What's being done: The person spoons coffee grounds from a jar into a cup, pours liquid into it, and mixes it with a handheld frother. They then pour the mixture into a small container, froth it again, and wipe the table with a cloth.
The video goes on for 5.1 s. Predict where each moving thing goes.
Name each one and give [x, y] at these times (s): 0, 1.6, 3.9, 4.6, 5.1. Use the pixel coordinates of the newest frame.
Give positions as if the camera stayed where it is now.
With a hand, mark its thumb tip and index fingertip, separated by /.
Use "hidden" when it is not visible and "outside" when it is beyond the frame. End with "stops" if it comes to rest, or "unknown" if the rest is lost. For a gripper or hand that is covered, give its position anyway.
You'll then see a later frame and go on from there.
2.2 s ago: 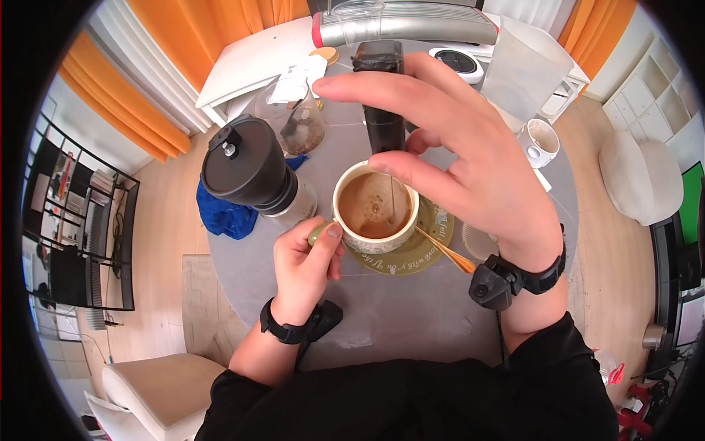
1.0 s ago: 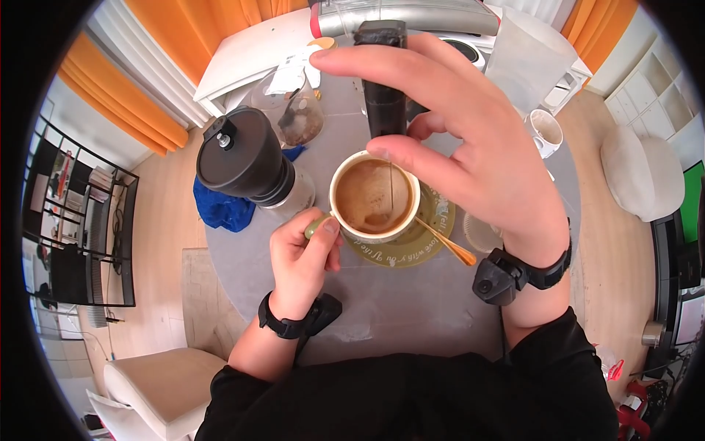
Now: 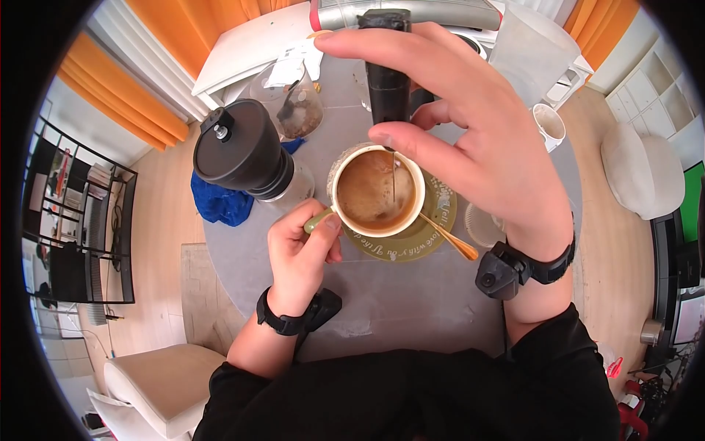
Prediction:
black handheld milk frother: [387, 72] [389, 75] [383, 81] stops
right hand: [401, 125]/[337, 55] [382, 131]/[339, 76] [376, 131]/[335, 83] [373, 142]/[339, 93] [372, 148]/[347, 104]

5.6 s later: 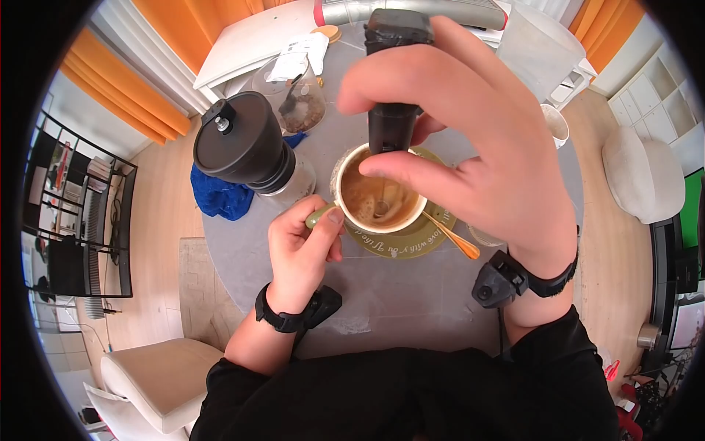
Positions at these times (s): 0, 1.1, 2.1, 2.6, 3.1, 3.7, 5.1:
patterned mug with green handle: [380, 192] [379, 182] [386, 192] [388, 196] [387, 194] [435, 168] [543, 158]
black handheld milk frother: [395, 83] [553, 205] [551, 204] [538, 222] stops
small white filter cup: [556, 125] [556, 125] [556, 125] [556, 125] [617, 177] [559, 215] [534, 208]
left hand: [335, 211]/[338, 228] [329, 201]/[335, 234] [338, 210]/[345, 232] [338, 209]/[344, 238] [338, 208]/[344, 234] [358, 182]/[381, 214] [527, 227]/[526, 211]
right hand: [371, 149]/[356, 103] [540, 232]/[587, 211] [550, 214]/[567, 206] [553, 159]/[584, 135] [564, 181]/[593, 133] [512, 234]/[548, 176] [511, 232]/[559, 166]

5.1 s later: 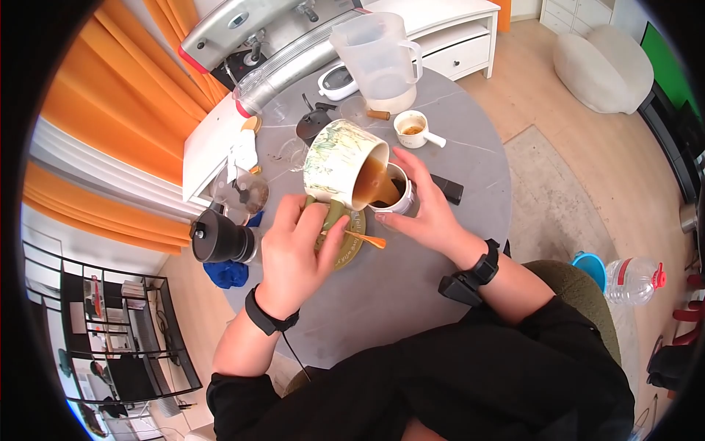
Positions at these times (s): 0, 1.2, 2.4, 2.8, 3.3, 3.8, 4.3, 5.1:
patterned mug with green handle: [345, 165] [290, 234] [309, 227] stops
black handheld milk frother: [446, 189] [446, 189] [444, 185] [479, 155] [450, 151] [362, 141] [384, 120] [378, 124]
left hand: [341, 220]/[323, 214] [264, 261]/[280, 271] [324, 243]/[297, 217] [396, 227]/[364, 167] [392, 217]/[371, 171] stops
right hand: [380, 219]/[396, 147] [379, 218]/[393, 151] [443, 188]/[451, 162] [478, 172]/[483, 146] [434, 177]/[429, 98] [351, 179]/[315, 142] [371, 161]/[337, 123] [361, 171]/[330, 134]

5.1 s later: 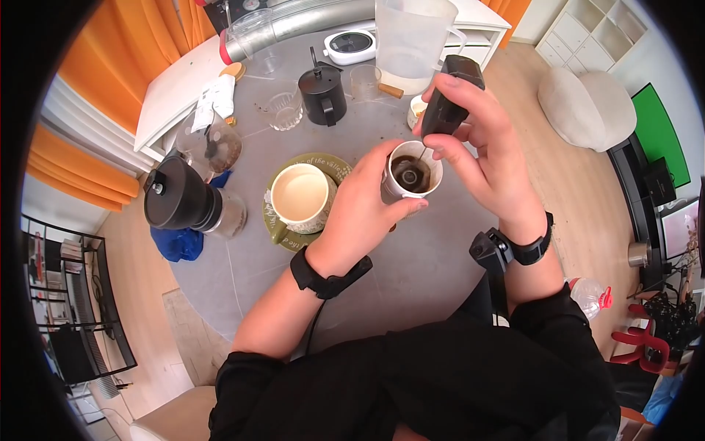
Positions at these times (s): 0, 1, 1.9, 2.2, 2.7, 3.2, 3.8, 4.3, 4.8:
black handheld milk frother: [449, 99] [451, 100] [453, 104] [453, 104] [500, 104] [511, 132] [484, 127] [477, 131] [530, 128]
right hand: [425, 144]/[432, 88] [428, 145]/[430, 91] [429, 149]/[438, 85] [427, 148]/[448, 63] [465, 141]/[507, 66] [473, 163]/[538, 102] [448, 166]/[497, 100] [439, 172]/[469, 115] [492, 153]/[562, 91]

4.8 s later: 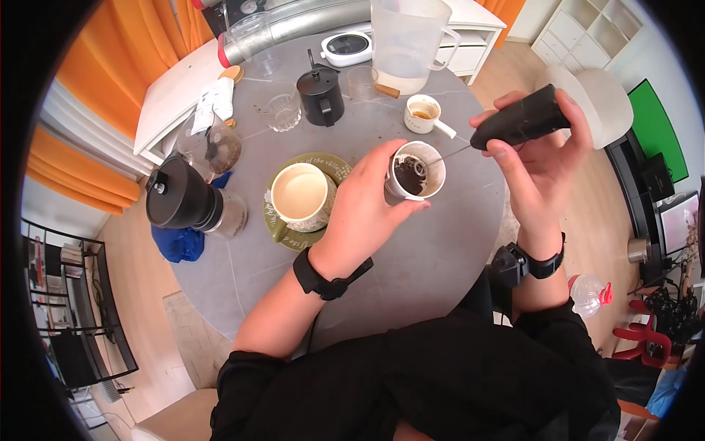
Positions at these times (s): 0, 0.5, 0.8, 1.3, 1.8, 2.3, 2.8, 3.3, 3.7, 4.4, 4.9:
black handheld milk frother: [520, 120] [523, 124] [558, 138] [474, 167] [435, 201] stops
small white filter cup: [416, 172] [417, 173] [413, 173] [409, 168] [406, 171] [410, 160] [407, 169] [417, 160] [414, 165] [434, 89] [418, 98]
left hand: [424, 204]/[406, 147] [425, 205]/[408, 145] [426, 205]/[404, 149] [410, 198]/[395, 144] [363, 177]/[351, 126] [227, 184]/[256, 126] [212, 188]/[225, 194] [192, 143]/[209, 125] [156, 177]/[161, 102] [146, 170]/[137, 116] [137, 193]/[113, 130]
right hand: [486, 147]/[551, 84] [495, 148]/[559, 92] [547, 140]/[593, 121] [469, 167]/[487, 160] [421, 199]/[431, 130] [407, 187]/[418, 106] [402, 191]/[417, 118] [403, 185]/[426, 114] [405, 184]/[429, 120] [423, 92]/[445, 47] [417, 120]/[448, 67]

